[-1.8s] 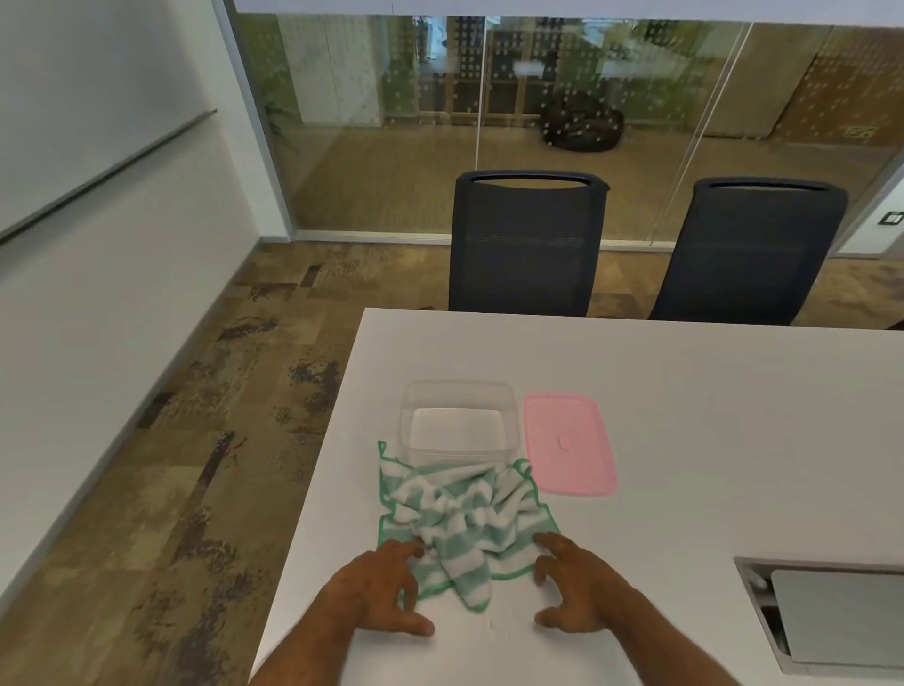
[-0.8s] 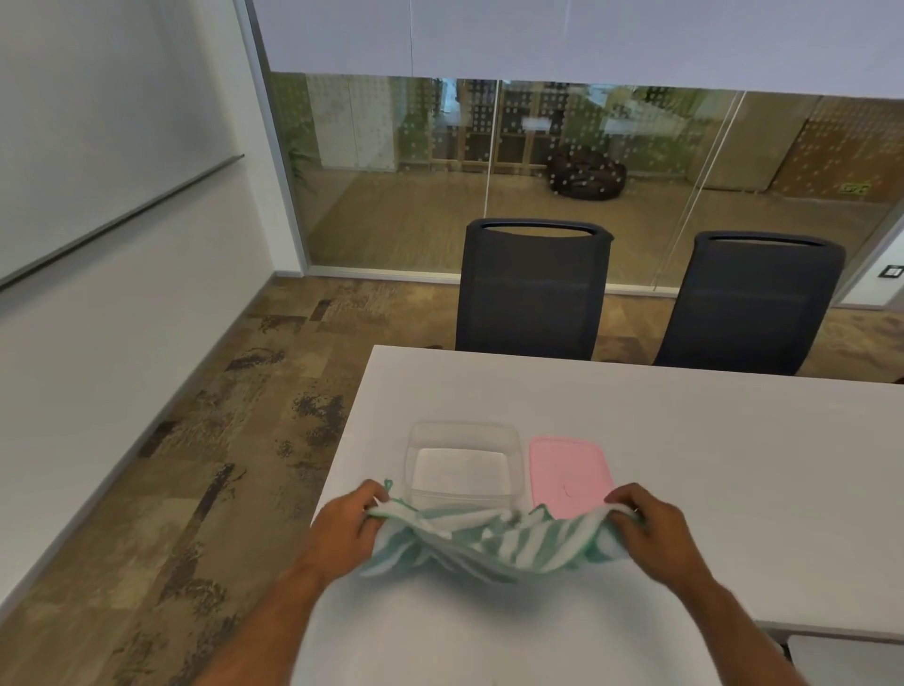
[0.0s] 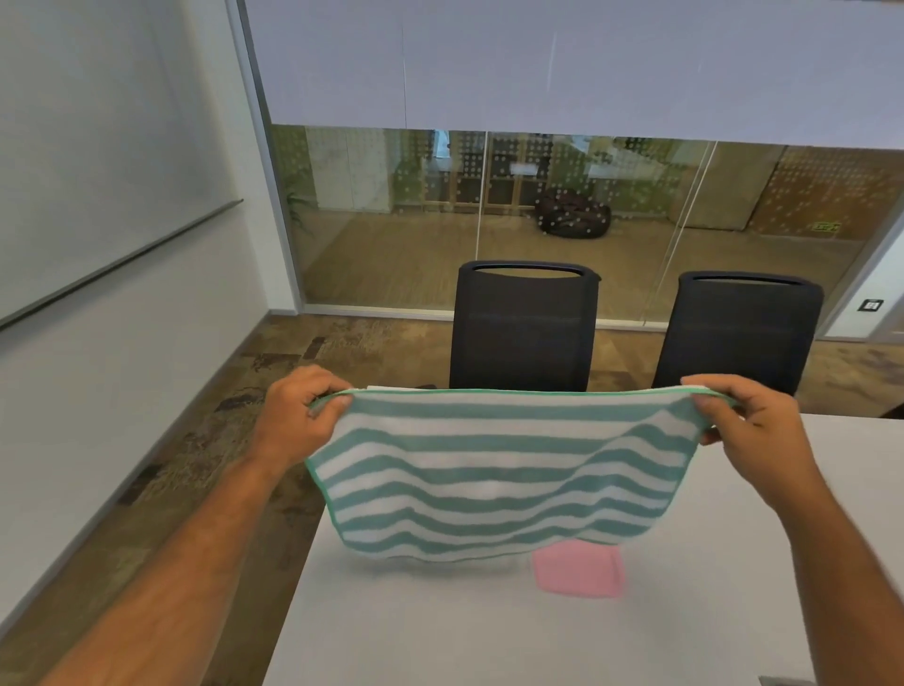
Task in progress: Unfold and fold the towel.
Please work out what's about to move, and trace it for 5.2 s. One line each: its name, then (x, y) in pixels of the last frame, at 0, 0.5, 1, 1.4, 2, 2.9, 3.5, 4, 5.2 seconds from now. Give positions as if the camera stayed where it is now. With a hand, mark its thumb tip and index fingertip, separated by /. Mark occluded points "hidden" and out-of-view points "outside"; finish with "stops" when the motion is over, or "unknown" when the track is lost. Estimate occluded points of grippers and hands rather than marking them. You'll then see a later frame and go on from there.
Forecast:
green and white striped towel: (501, 470) (533, 461) (509, 491) (495, 475) (553, 465) (526, 446) (521, 454) (535, 475) (578, 473)
left hand: (346, 397)/(350, 393) (387, 330)/(389, 337) (470, 370)/(471, 361) (506, 378)/(495, 372) (487, 439)/(493, 433) (453, 342)/(434, 336) (495, 334)/(484, 308) (469, 366)/(459, 356) (463, 407)/(450, 403)
right hand: (699, 396)/(683, 384) (699, 360)/(675, 353) (559, 368)/(549, 358) (537, 361)/(525, 351) (574, 334)/(569, 332) (667, 355)/(665, 373) (592, 380)/(595, 326) (568, 374)/(555, 370) (603, 358)/(589, 349)

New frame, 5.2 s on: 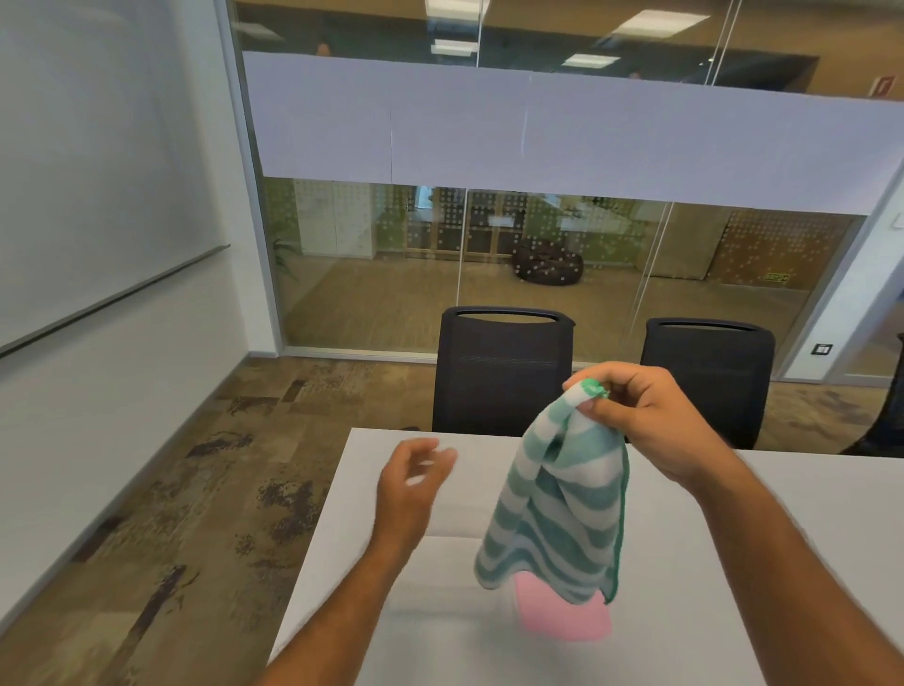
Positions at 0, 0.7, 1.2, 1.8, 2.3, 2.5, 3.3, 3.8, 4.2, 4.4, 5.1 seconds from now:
green and white striped towel: (559, 502) (525, 524) (517, 467) (524, 473) (508, 440) (503, 453) (503, 480) (498, 485) (506, 484) (504, 490) (518, 437)
left hand: (452, 444)/(440, 441) (507, 407)/(520, 384) (423, 378)/(428, 372) (420, 339)/(422, 336) (417, 341)/(418, 339) (407, 338)/(396, 339) (423, 407)/(427, 389) (433, 433)/(439, 390) (431, 444)/(437, 389) (420, 430)/(414, 385) (434, 422)/(453, 393)
right hand: (578, 397)/(565, 388) (553, 417)/(550, 397) (619, 391)/(624, 385) (607, 409)/(600, 396) (600, 399)/(596, 381) (593, 409)/(603, 349) (599, 397)/(574, 405) (581, 423)/(563, 421) (573, 435)/(555, 430) (572, 439)/(559, 435) (587, 431)/(574, 423)

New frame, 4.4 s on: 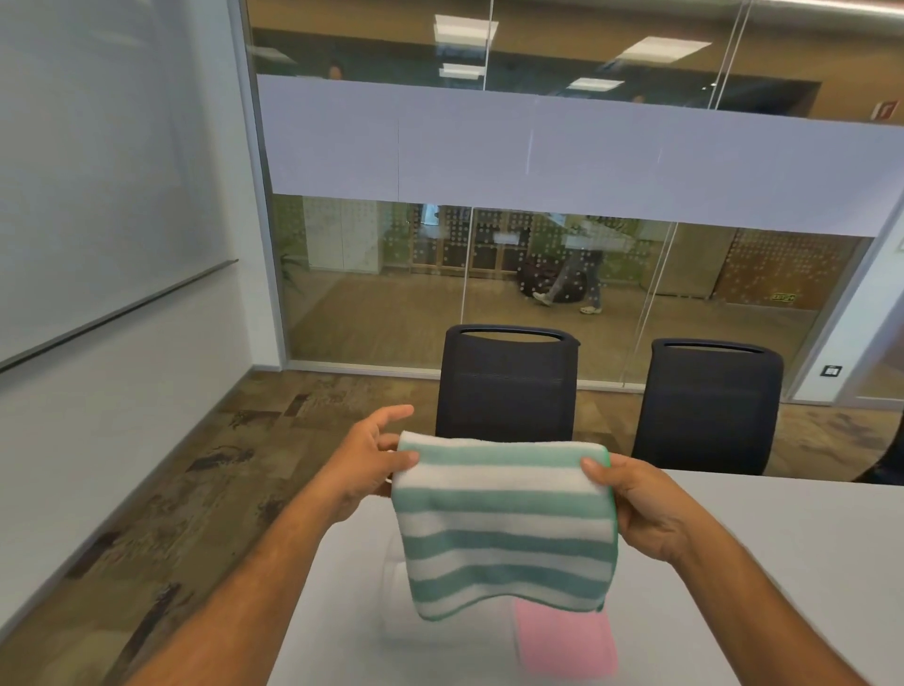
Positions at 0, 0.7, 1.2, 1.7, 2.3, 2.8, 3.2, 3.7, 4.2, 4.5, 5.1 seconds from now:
green and white striped towel: (506, 521) (520, 465) (561, 488) (522, 472) (518, 459) (512, 461) (497, 472) (492, 544) (497, 557) (489, 551) (474, 502)
left hand: (420, 456)/(415, 408) (434, 448)/(454, 420) (458, 489)/(475, 474) (400, 417)/(421, 394) (410, 396)/(425, 383) (418, 418)/(417, 400) (445, 419)/(460, 404) (500, 490)/(514, 447) (460, 516)/(458, 502) (457, 504)/(450, 490) (466, 421)/(453, 380)
right hand: (576, 468)/(562, 463) (592, 460)/(579, 452) (610, 434)/(602, 444) (607, 409)/(603, 394) (620, 402)/(604, 395) (619, 416)/(612, 419) (594, 486)/(577, 448) (508, 472)/(509, 418) (527, 489)/(521, 488) (540, 490)/(542, 481) (541, 478)/(521, 445)

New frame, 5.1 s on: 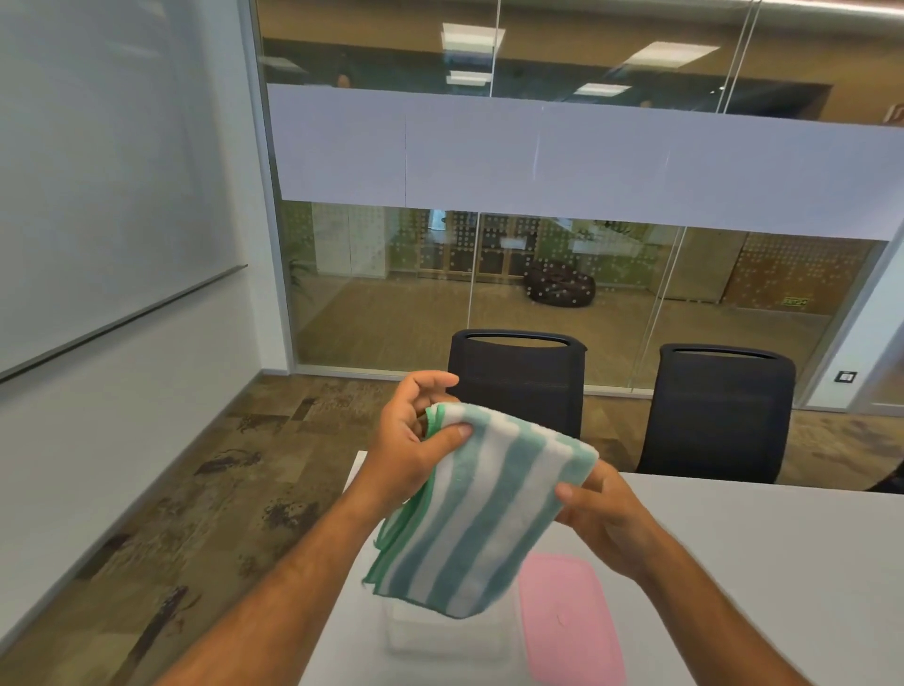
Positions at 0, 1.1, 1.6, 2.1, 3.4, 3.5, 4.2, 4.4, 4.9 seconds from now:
green and white striped towel: (477, 509) (478, 555) (502, 540) (502, 520) (485, 520) (480, 518) (454, 545) (451, 562) (446, 584)
left hand: (470, 427)/(457, 386) (464, 510)/(461, 493) (452, 503)/(475, 485) (442, 484)/(464, 455) (455, 509)/(441, 473) (448, 499)/(430, 462) (422, 560)/(428, 528) (417, 579)/(426, 546) (418, 582)/(426, 581)
right hand: (545, 485)/(526, 452) (520, 524)/(508, 519) (556, 516)/(541, 503) (558, 482)/(547, 480) (527, 536)/(514, 476) (524, 543)/(511, 476) (498, 574)/(480, 532) (499, 587)/(479, 547) (480, 583)/(471, 565)

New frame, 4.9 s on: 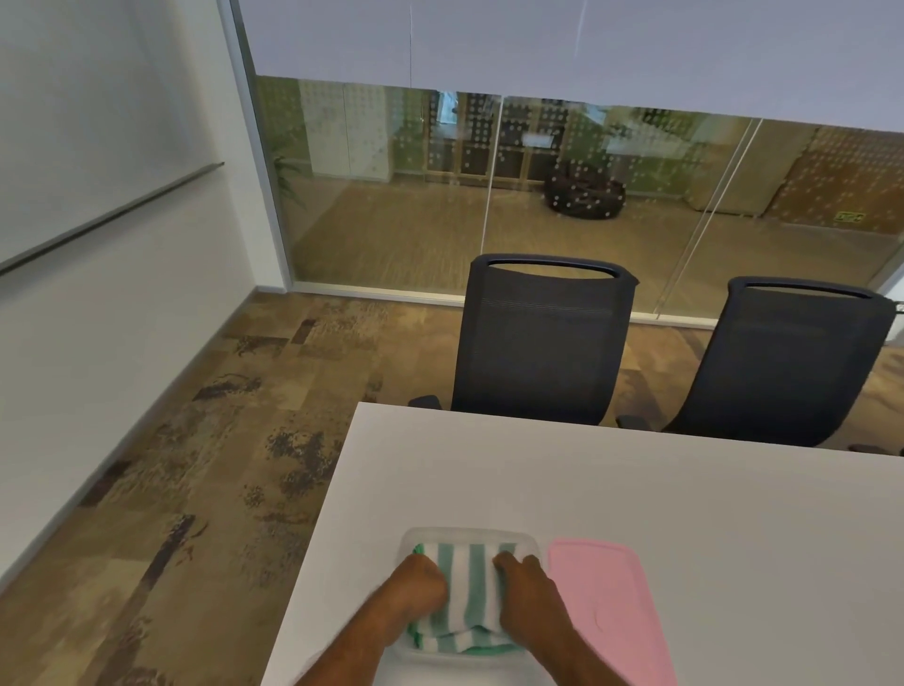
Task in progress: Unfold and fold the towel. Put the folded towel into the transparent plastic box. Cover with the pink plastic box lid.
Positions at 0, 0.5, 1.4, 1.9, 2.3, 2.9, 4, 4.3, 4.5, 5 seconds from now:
pink plastic box lid: (606, 612) (606, 612) (606, 612) (604, 626) (625, 564) (555, 518) (468, 583) (462, 587) stops
left hand: (432, 594)/(441, 591) (463, 613)/(445, 605) (636, 620)/(572, 566) (638, 641)/(595, 608) (623, 524)/(594, 543) (500, 516)/(506, 512) (411, 562)/(393, 555) (403, 569)/(390, 566) (403, 573)/(390, 568) (408, 575)/(394, 555)
right hand: (509, 599)/(497, 569) (520, 604)/(509, 568) (674, 638)/(681, 621) (672, 657)/(666, 654) (694, 597)/(691, 574) (617, 588)/(598, 560) (528, 603)/(546, 586) (527, 606)/(541, 588) (523, 614)/(531, 593) (523, 606)/(531, 614)

